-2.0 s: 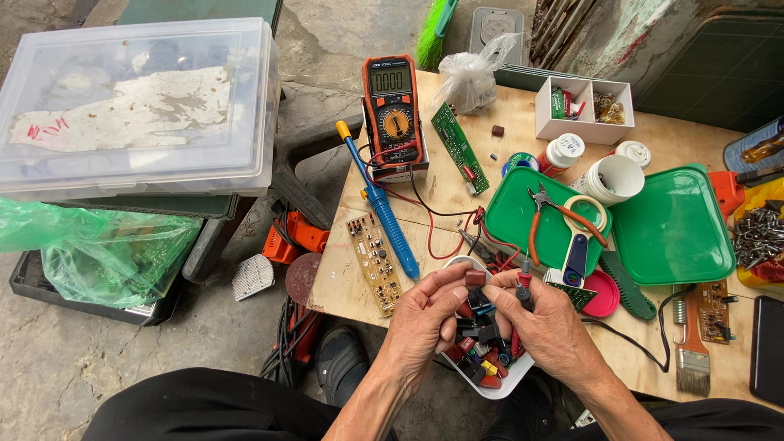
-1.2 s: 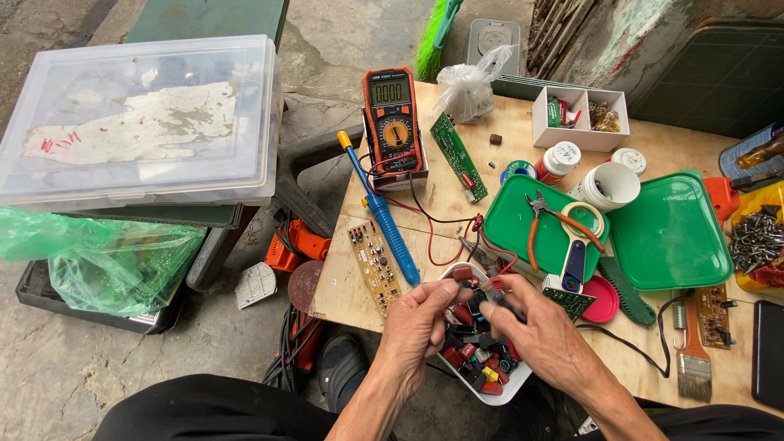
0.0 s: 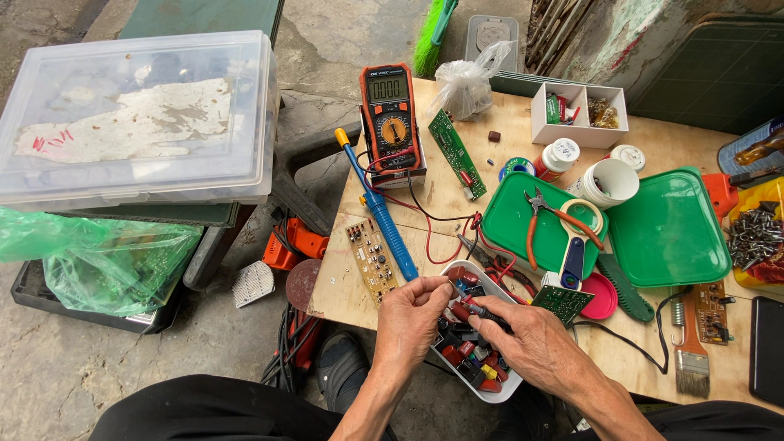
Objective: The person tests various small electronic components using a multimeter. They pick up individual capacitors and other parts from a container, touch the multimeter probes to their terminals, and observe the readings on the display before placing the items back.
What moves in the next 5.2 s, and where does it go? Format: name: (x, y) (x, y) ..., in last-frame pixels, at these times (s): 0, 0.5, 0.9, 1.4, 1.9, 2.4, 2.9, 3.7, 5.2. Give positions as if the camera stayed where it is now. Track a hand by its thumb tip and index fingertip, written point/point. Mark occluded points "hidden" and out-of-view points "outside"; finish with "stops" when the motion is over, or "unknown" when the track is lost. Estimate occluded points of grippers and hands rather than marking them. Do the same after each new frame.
right hand: (473, 321)/(467, 311) (474, 322)/(468, 309) (472, 321)/(465, 295) (484, 306)/(465, 285) (488, 303)/(469, 288) (490, 299)/(475, 283) (485, 294)/(471, 279) (481, 290)/(468, 276) (480, 292)/(464, 277)

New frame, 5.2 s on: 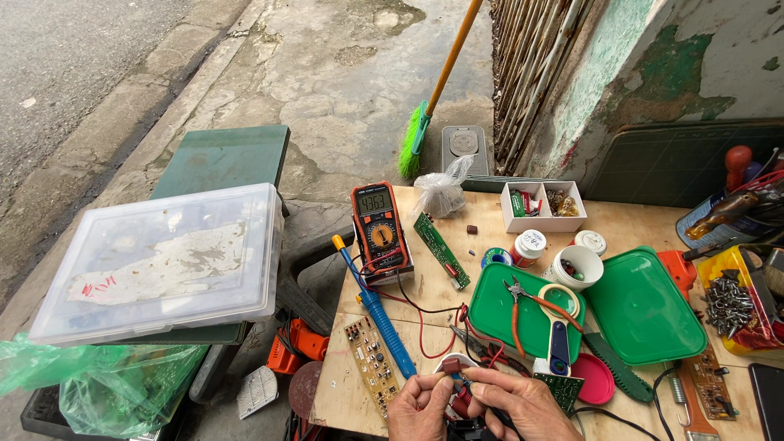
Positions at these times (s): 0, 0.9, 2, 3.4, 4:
black multimeter probe: (496, 413) (499, 423) (507, 421) (460, 389) (438, 424)
white plastic tub of components: (466, 412) (466, 412) (466, 412) (466, 412) (476, 425)
left hand: (449, 379)/(448, 378) (450, 381)/(447, 380) (481, 439)/(476, 427) outside outside
right hand: (475, 388)/(460, 372) (477, 400)/(460, 382) (488, 421)/(490, 424) (455, 389)/(463, 379) (435, 431)/(431, 414)

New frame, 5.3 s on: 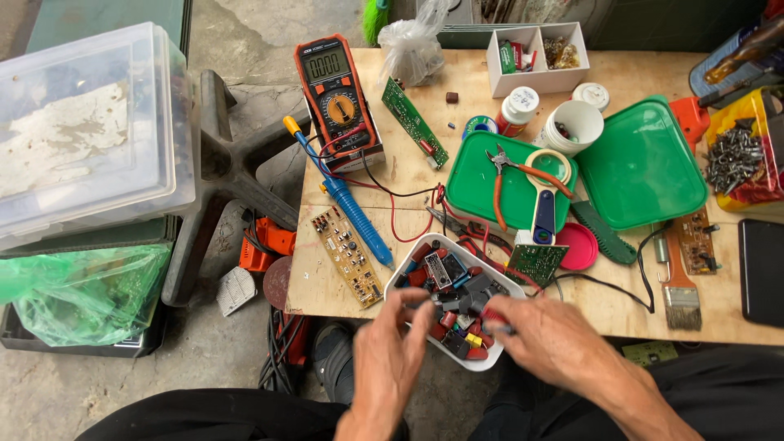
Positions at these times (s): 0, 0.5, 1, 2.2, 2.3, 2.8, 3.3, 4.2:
red film capacitor: hidden hidden hidden (424, 300) (428, 297) (432, 293) (445, 295) (441, 297)
red multimeter probe: (495, 318) (511, 312) (511, 311) hidden hidden (473, 301) stops
left hand: (429, 309)/(425, 301) (435, 319)/(416, 299) (425, 315)/(395, 319) (419, 315)/(428, 291) (423, 311)/(434, 287) (425, 292)/(432, 269) (432, 300)/(443, 282) (426, 293)/(438, 287)
right hand: (489, 330)/(493, 322) (495, 310)/(519, 311) (496, 310)/(517, 310) (455, 325)/(456, 328) (448, 330)/(457, 328) (451, 309)/(461, 292) stops

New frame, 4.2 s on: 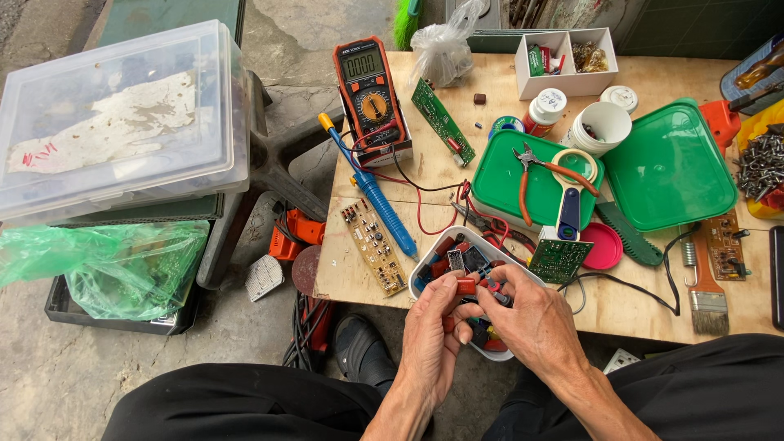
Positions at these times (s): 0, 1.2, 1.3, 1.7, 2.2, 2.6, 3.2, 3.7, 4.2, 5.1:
red film capacitor: (466, 285) (487, 282) (485, 281) (488, 288) (477, 286) (477, 289) stops
red multimeter probe: (500, 292) (534, 288) (534, 288) (526, 294) (517, 291) (513, 289) (510, 291) stops
black multimeter probe: (502, 299) (548, 285) (547, 285) (544, 283) (531, 288) (527, 288) (523, 289) stops
left hand: (452, 279)/(464, 276) (478, 288)/(479, 278) (477, 288)/(478, 277) (479, 288)/(485, 286) (483, 299)/(471, 275) (484, 299)/(471, 275) (483, 299)/(471, 281) stops
right hand: (478, 293)/(486, 281) (504, 283)/(481, 270) (503, 284)/(478, 270) (497, 281)/(482, 277) (491, 282)/(480, 279) (491, 284)/(482, 283) (489, 286)/(481, 286) stops

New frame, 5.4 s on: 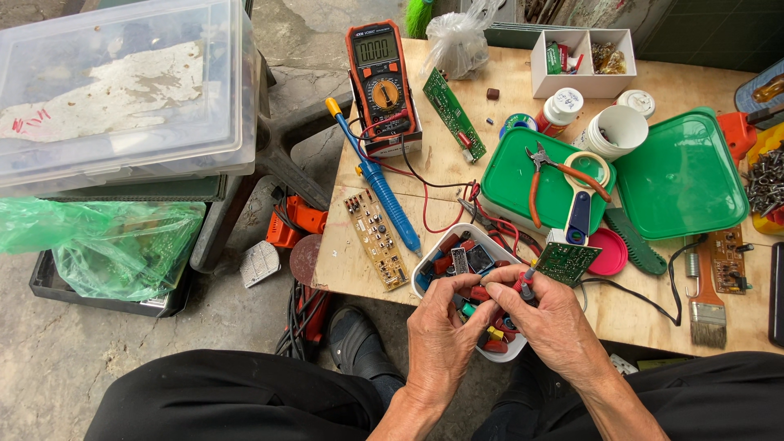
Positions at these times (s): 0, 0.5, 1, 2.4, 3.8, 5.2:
red film capacitor: (479, 293) (479, 293) (486, 300) (467, 279) (454, 271) (478, 269)
red multimeter probe: (514, 295) (515, 295) (516, 294) (489, 319) (482, 309) (497, 313)
black multimeter probe: (526, 292) (524, 292) (525, 291) (516, 341) (506, 323) (522, 311)
left hand: (493, 303)/(478, 281) (494, 303)/(479, 281) (480, 300)/(486, 290) (463, 288)/(471, 272) (468, 279)/(457, 268) (488, 282)/(483, 259)
right hand: (490, 287)/(485, 289) (490, 287)/(483, 290) (492, 287)/(485, 285) (480, 326)/(480, 330) (478, 322)/(480, 290) (501, 279)/(489, 267)

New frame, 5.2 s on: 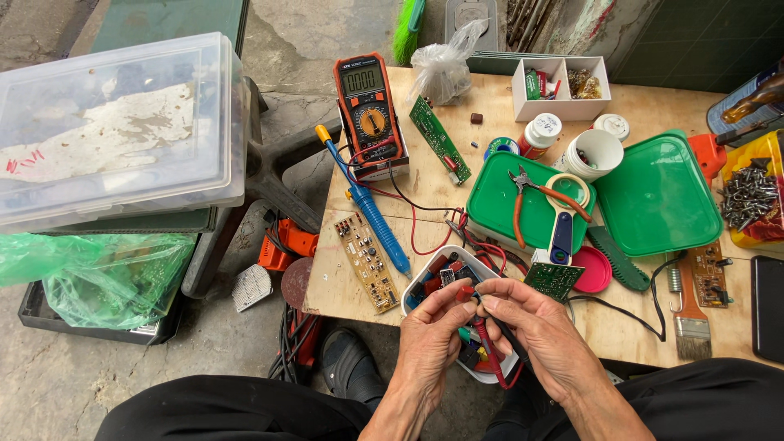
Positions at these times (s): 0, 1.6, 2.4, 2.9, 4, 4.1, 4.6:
red multimeter probe: (484, 336) hidden hidden hidden (481, 319) stops
black multimeter probe: (507, 333) (485, 311) (489, 313) (490, 315) stops

